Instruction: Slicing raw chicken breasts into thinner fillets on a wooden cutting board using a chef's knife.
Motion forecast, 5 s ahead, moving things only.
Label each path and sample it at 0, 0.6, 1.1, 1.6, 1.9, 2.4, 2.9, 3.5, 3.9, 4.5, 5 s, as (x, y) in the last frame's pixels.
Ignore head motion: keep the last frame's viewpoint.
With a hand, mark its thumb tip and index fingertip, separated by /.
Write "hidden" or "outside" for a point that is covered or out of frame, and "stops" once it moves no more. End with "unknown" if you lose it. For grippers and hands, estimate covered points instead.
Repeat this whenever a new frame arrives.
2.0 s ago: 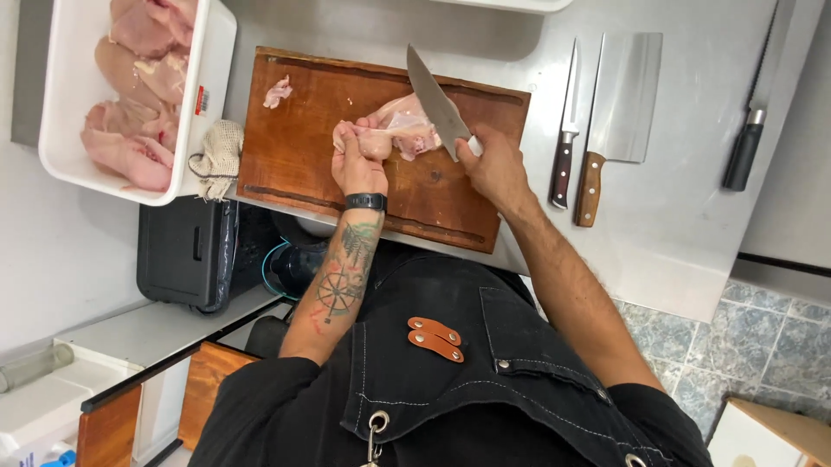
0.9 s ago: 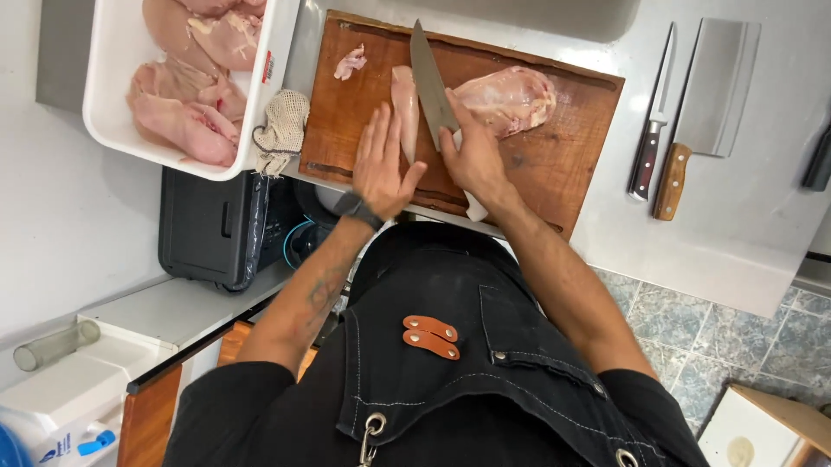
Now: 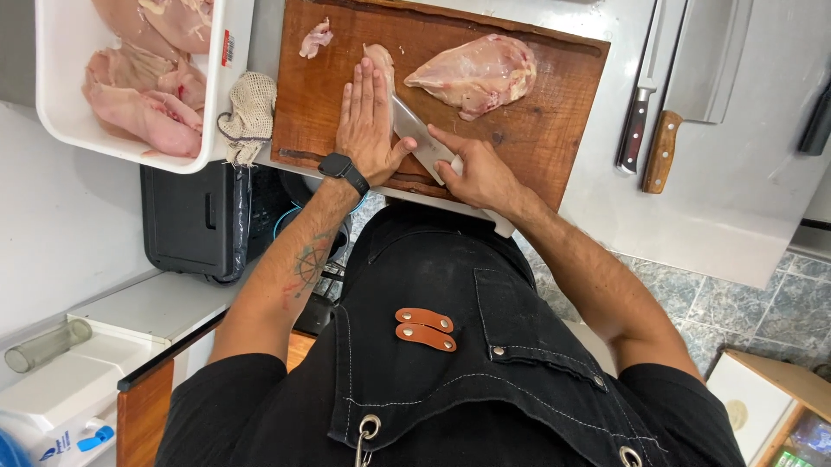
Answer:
white-handled chef's knife: (428, 153) (411, 189) (504, 198) (526, 185) (542, 175) (551, 176) (555, 170) (568, 186) (574, 192) (535, 173) (518, 126)
raw chicken breast: (478, 74) (478, 74) (478, 74) (478, 74) (478, 74) (478, 74) (478, 74) (478, 74) (478, 74) (491, 32) (458, 103)
narrow raw chicken tenderloin: (382, 80) (376, 92) (397, 94) (158, 78) (153, 88) (160, 89) (114, 111) stops
left hand: (416, 145)/(378, 71) (357, 99)/(360, 87) (403, 82)/(398, 64) (125, 63)/(97, 43) (43, 83)/outside (151, 78)/(138, 103) (84, 121)/(28, 100) (190, 131)/(188, 136) (302, 78)/(282, 14) (472, 27)/(460, 35) (436, 101)/(433, 94)
right hand: (440, 164)/(430, 125) (446, 218)/(421, 182) (507, 234)/(514, 208) (528, 222)/(540, 197) (542, 211)/(560, 185) (549, 211)/(570, 186) (554, 207)/(572, 184) (564, 218)/(584, 195) (566, 221)/(584, 199) (538, 219)/(540, 199) (518, 162)/(526, 134)

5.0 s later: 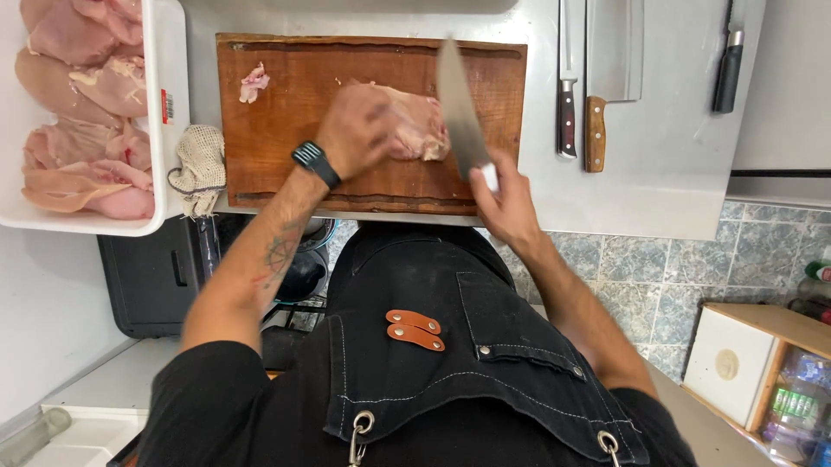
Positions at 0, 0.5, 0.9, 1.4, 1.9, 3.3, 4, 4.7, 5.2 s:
white-handled chef's knife: (467, 136) (426, 126) (444, 161) (478, 185) (425, 165) (415, 160) (409, 121) (449, 176) (427, 168)
raw chicken breast: (409, 125) (407, 116) (420, 116) (409, 124) (410, 122) (394, 118) stops
left hand: (388, 126)/(384, 120) (422, 134)/(373, 96) (423, 134)/(376, 92) (391, 155)/(392, 147) (392, 156)/(389, 148) (379, 168)/(369, 163) (403, 160)/(399, 153) (385, 160)/(378, 150) (385, 150)/(380, 138)
right hand: (474, 169)/(477, 142) (444, 164)/(438, 122) (470, 191)/(458, 153) (506, 217)/(489, 184) (451, 202)/(440, 165) (438, 193)/(426, 154) (429, 168)/(421, 133) (477, 220)/(463, 180) (448, 204)/(437, 165)

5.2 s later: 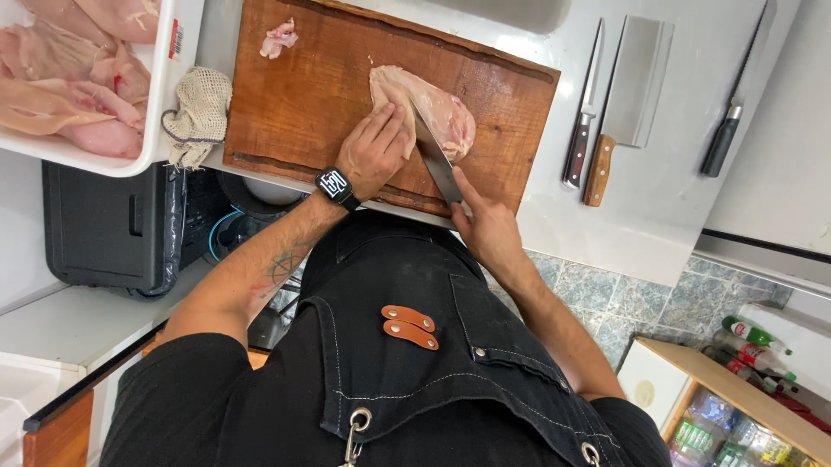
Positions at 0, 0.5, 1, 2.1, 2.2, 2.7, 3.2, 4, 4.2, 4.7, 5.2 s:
white-handled chef's knife: (441, 171) (396, 90) (412, 157) (509, 146) (487, 132) (514, 106) (483, 144) (443, 199) (436, 213) (431, 262) (450, 158)
raw chicken breast: (428, 113) (424, 111) (427, 116) (473, 133) (465, 139) (467, 127) (475, 143) (472, 150) (471, 153) (468, 147) (467, 146)
thin raw chicken fillet: hidden (381, 103) (249, 35) (316, 120) stops
left hand: (405, 144)/(402, 131) (390, 134)/(392, 130) (231, 7)/(235, 16) (460, 180)/(448, 126) (444, 191)/(429, 132) (442, 204)/(467, 128) (438, 210)/(470, 131) (428, 215)/(466, 135) (428, 214)/(465, 137) (433, 112)/(446, 107) (431, 98)/(424, 105)
right hand: (454, 210)/(452, 170) (407, 148)/(407, 109) (418, 189)/(425, 143) (490, 179)/(506, 160) (483, 164)/(502, 130) (495, 131)/(535, 102) (470, 172)/(500, 141) (435, 220)/(458, 182) (430, 237)/(449, 199) (435, 290)/(443, 249) (439, 190)/(466, 154)

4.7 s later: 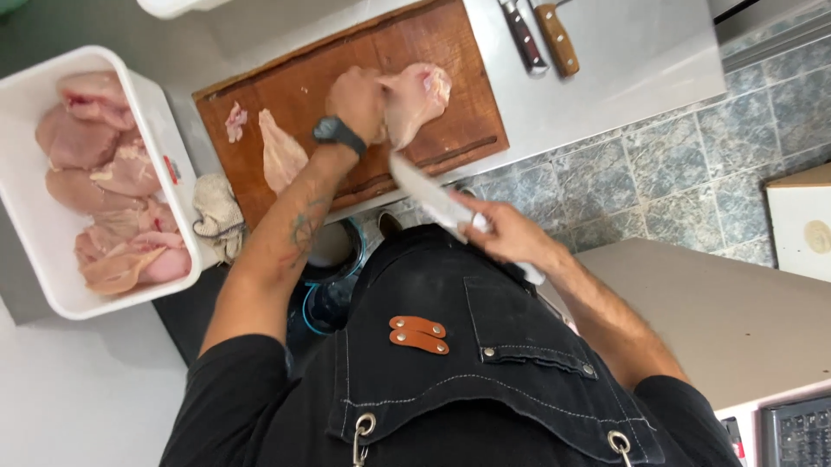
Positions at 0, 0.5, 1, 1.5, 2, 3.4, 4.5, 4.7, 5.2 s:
white-handled chef's knife: (444, 210) (404, 116) (439, 189) (468, 95) (443, 50) (468, 201) (431, 147) (457, 182) (395, 105)
thin raw chicken fillet: (386, 110) (372, 112) (325, 101) (280, 154) stops
thin raw chicken fillet: hidden hidden hidden hidden hidden hidden (388, 120) (378, 118) (370, 119)
left hand: (375, 95)/(383, 83) (363, 84)/(361, 93) (309, 79)/(312, 73) (308, 197)/(294, 173) (444, 158)/(423, 91) (434, 113)/(418, 85) (383, 100)/(384, 100) (368, 101)/(369, 101) (361, 101)/(364, 104)
right hand: (462, 231)/(449, 194) (412, 148)/(415, 105) (464, 217)/(448, 170) (472, 133)/(472, 86) (445, 79)/(461, 33) (487, 216)/(469, 182) (449, 172)/(442, 129) (481, 202)/(463, 163) (417, 139)/(409, 98)

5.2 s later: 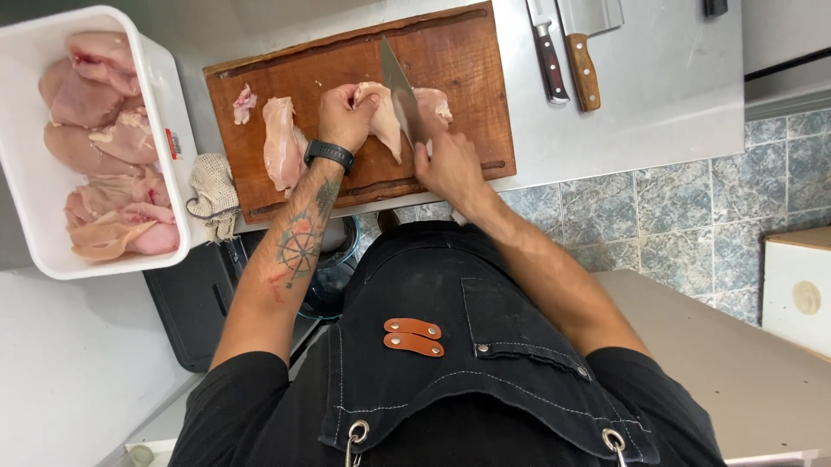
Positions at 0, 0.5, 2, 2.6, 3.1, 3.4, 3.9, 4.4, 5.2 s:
white-handled chef's knife: (408, 110) (475, 183) (483, 147) (469, 160) (455, 184) (448, 193) (458, 189) (567, 104) (279, 125)
raw chicken breast: (430, 112) (430, 112) (451, 139) (460, 145) (460, 145) (459, 145) (439, 140) (466, 155) (235, 155)
thin raw chicken fillet: (382, 117) (276, 94) (280, 130) (280, 130) (280, 130) (280, 130) (280, 130) (280, 130) hidden
left hand: (375, 97)/(377, 100) (269, 108)/(276, 100) (471, 118)/(475, 73) (471, 128)/(484, 79) (469, 129)/(487, 83) (469, 130)/(486, 84) (409, 128)/(407, 124) (475, 154)/(468, 144) (237, 158)/(222, 147)
right hand: (425, 149)/(424, 106) (484, 215)/(492, 169) (473, 174)/(498, 153) (460, 186)/(482, 163) (454, 209)/(471, 180) (448, 222)/(466, 192) (463, 224)/(477, 202) (573, 149)/(575, 133) (314, 134)/(295, 111)

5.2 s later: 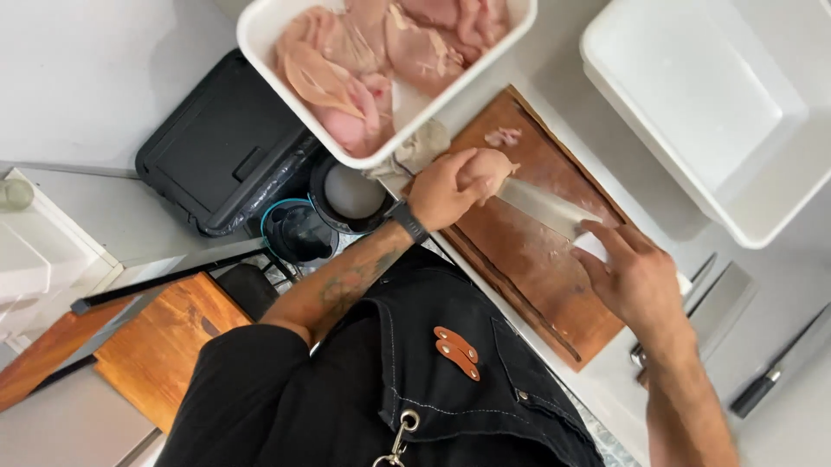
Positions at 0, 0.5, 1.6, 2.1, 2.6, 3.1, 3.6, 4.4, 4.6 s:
white-handled chef's knife: (558, 217) (612, 188) (672, 321) (674, 337) (680, 331) (695, 332) (689, 338) (676, 334) (681, 322)
raw chicken breast: (486, 173) (378, 77) hidden hidden hidden hidden hidden hidden hidden
cream knitted cloth: (418, 148) (418, 148) (448, 163) (620, 306) (538, 202) (537, 204) (501, 185) (434, 147) hidden
raw chicken breast with fat streaks: (419, 54) (419, 54) (419, 54) (419, 54) (419, 54) (419, 54) (419, 54) (464, 30) (617, 136)
left hand: (490, 179)/(475, 149) (388, 85)/(383, 109) (446, 173)/(456, 138) (611, 320)/(637, 311) (524, 208)/(537, 190) (523, 224)/(530, 206) (454, 134)/(454, 122) (482, 45)/(479, 35) (588, 146)/(634, 116)
right hand: (575, 253)/(582, 228) (611, 230)/(638, 212) (651, 337)/(663, 333) (645, 356)/(639, 336) (655, 351)/(650, 332) (661, 349)/(648, 335) (664, 353)/(648, 344) (653, 350)/(636, 340) (649, 339)/(640, 324)

